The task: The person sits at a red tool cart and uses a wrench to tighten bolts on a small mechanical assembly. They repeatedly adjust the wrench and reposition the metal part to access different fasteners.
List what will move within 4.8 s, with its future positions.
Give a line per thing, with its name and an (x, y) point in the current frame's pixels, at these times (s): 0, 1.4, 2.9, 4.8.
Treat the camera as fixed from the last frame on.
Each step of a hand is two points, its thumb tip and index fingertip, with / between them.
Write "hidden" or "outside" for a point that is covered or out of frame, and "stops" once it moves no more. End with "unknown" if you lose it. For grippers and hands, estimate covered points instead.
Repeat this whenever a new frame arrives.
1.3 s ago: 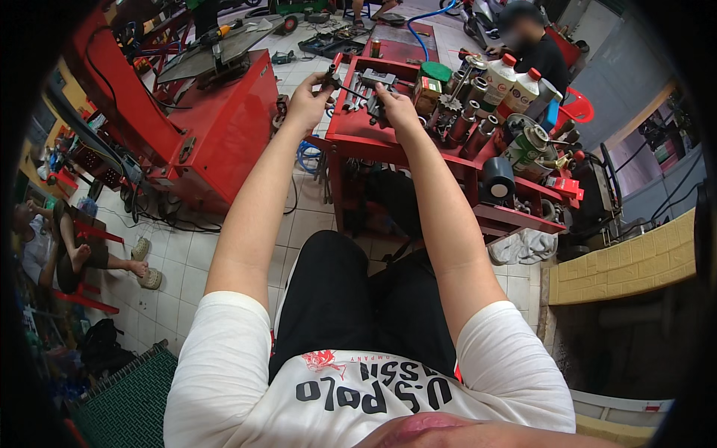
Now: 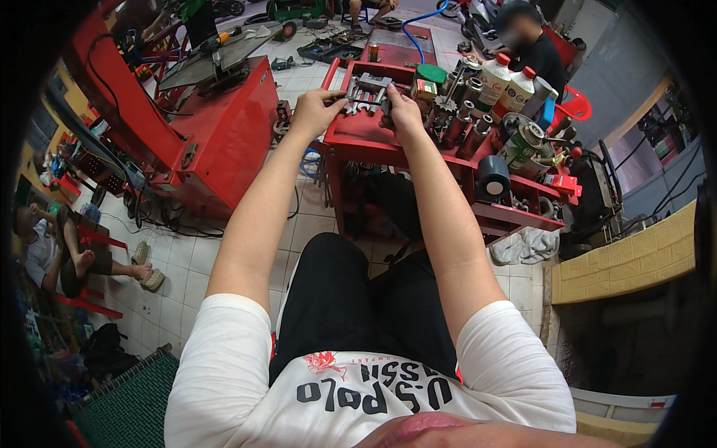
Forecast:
black-handled metal chain breaker tool: (379, 105) (376, 106) (410, 87) (378, 92)
left hand: (345, 101)/(343, 93) (337, 94)/(329, 87) (341, 100)/(337, 98) (341, 98)/(330, 100)
right hand: (389, 85)/(384, 99) (375, 95)/(374, 105) (400, 83)/(403, 88) (378, 85)/(378, 104)

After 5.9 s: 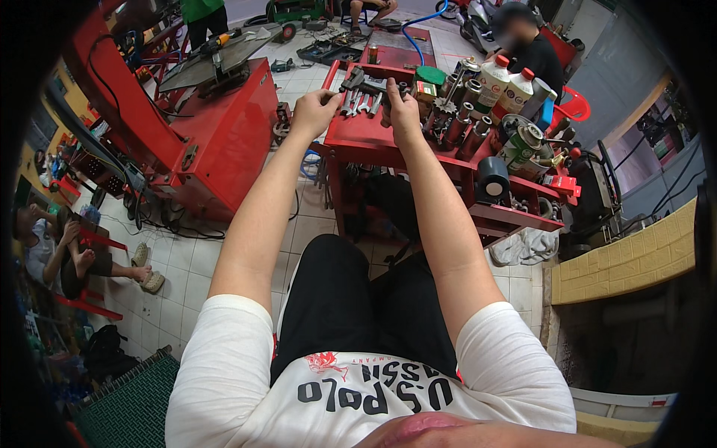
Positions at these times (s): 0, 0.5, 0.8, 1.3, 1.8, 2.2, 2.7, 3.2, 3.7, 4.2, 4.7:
black-handled metal chain breaker tool: (382, 92) (383, 93) (382, 93) (384, 94) (382, 94) (384, 94) (377, 95) (374, 101) (416, 90) stops
right hand: (391, 80)/(389, 103) (391, 81)/(390, 104) (391, 81)/(389, 103) (391, 81)/(389, 103) (390, 82)/(389, 105) (391, 82)/(387, 104) (399, 80)/(381, 106) (381, 93)/(371, 112) (422, 83)/(408, 92) (423, 83)/(406, 92) (432, 84)/(405, 87)

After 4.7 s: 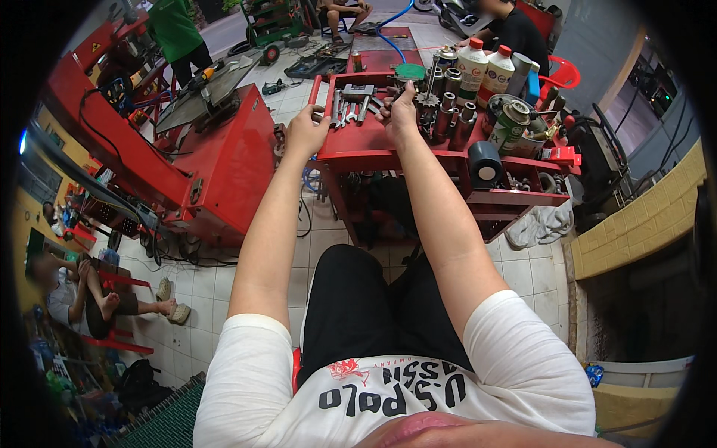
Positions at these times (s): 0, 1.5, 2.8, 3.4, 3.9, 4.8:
black-handled metal chain breaker tool: (397, 92) (397, 90) (394, 88) (399, 91) (390, 90) (368, 136)
right hand: (410, 81)/(385, 90) (403, 81)/(385, 90) (376, 100)/(386, 97) (387, 102)/(391, 103) (371, 103)/(375, 101) (360, 125)/(376, 127)

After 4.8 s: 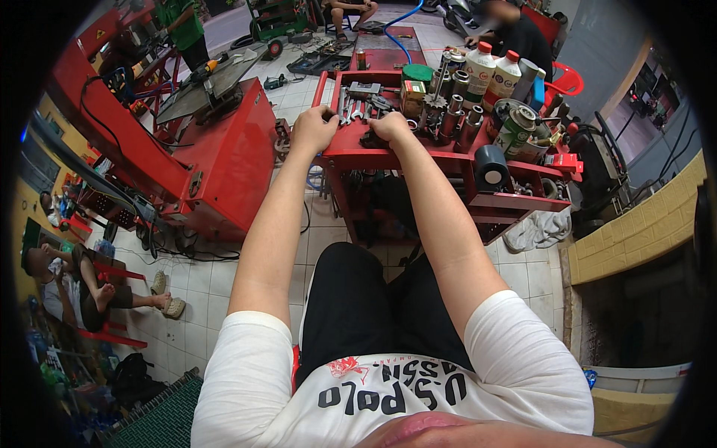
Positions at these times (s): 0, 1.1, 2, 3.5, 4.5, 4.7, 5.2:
right hand: (366, 123)/(382, 126) (356, 114)/(353, 124) (360, 119)/(368, 119) (369, 115)/(383, 117) (371, 110)/(383, 107) (374, 108)/(386, 105) (385, 105)/(390, 102)

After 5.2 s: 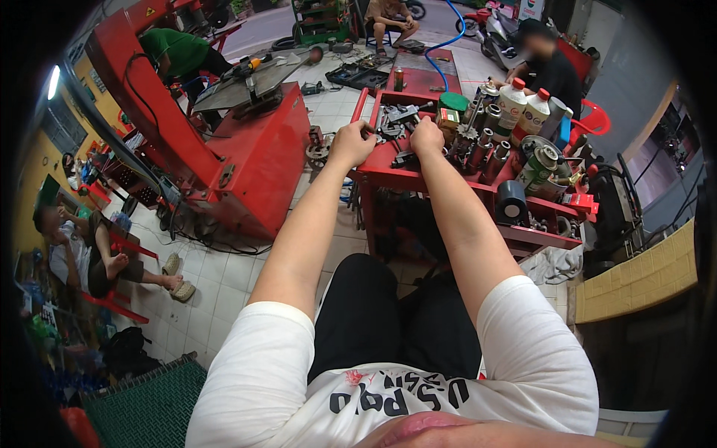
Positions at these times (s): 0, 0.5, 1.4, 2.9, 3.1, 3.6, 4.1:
gray U-shaped metal press block: (406, 114) (403, 105) (410, 107) (395, 114) (395, 112) (395, 105) (393, 104)
right hand: (419, 128)/(424, 125) (410, 117)/(418, 112) (406, 115)/(411, 116) (403, 131)/(405, 130) (405, 129)/(406, 129) (402, 119)/(406, 119) (403, 120)/(406, 118)

